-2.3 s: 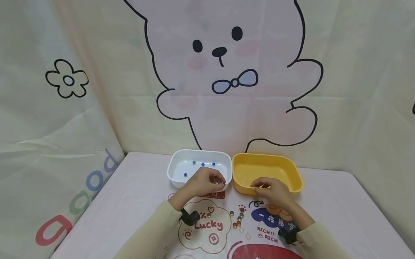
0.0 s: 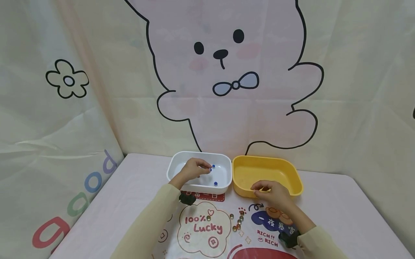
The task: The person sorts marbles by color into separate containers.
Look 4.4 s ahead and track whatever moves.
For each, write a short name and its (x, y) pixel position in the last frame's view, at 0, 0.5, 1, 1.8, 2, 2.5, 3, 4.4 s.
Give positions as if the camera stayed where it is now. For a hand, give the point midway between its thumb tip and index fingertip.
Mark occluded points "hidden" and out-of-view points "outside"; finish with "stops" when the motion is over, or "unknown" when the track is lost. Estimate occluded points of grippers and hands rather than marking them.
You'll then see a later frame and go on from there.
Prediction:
blue glass marble: (210, 170) (208, 172) (207, 174) (207, 174) (206, 174) (213, 182) stops
left hand: (213, 170) (211, 173) (210, 175) (210, 177) (210, 177) (211, 172) (210, 174) (206, 187)

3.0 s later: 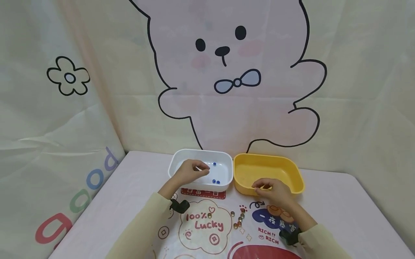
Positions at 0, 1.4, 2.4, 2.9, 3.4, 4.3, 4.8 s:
left hand: (212, 171) (207, 184) stops
right hand: (257, 190) (257, 188) (258, 199) (250, 208) (246, 211) stops

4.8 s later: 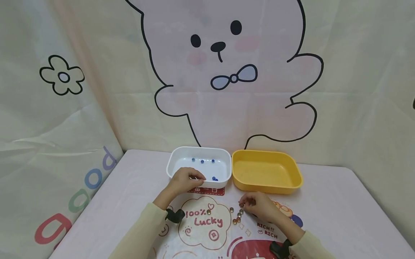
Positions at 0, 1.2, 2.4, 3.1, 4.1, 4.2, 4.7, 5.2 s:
amber glass marble: (241, 205) (248, 198) (257, 182) (265, 168) (258, 166) (257, 166) (254, 169) (255, 171)
right hand: (245, 208) (251, 200) (260, 185) (269, 171) (262, 168) (261, 169) (259, 170) (259, 172)

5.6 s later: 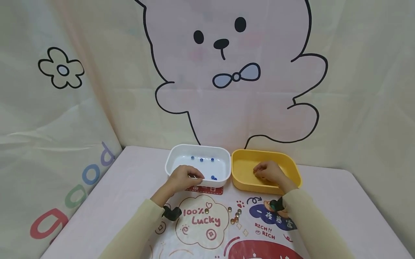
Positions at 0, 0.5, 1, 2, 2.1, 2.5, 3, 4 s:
amber glass marble: (255, 173) (259, 165) stops
right hand: (258, 173) (257, 172) (261, 168) (258, 187) (256, 190) (250, 201) (245, 209) (243, 212)

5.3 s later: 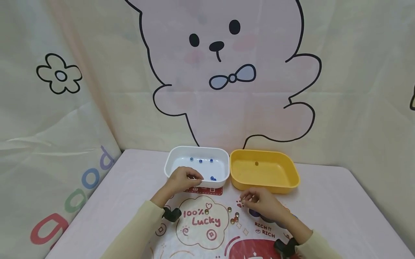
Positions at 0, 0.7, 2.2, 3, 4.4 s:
amber glass marble: (243, 200) (250, 181) (258, 166) (255, 170) (264, 163)
right hand: (244, 202) (254, 185) (262, 168) (259, 171) (264, 171)

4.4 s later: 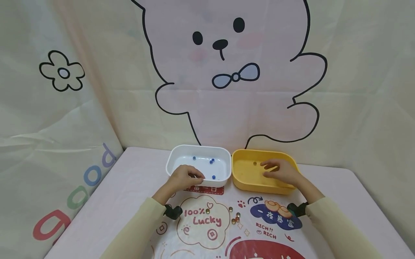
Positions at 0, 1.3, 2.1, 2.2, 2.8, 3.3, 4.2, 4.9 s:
amber glass marble: (238, 214) (238, 214) (238, 215) (238, 214) (238, 215) (238, 213) (244, 204) (248, 185)
right hand: (266, 171) (242, 205) (240, 215) (240, 215) (240, 216) (242, 216) (246, 205) (252, 187)

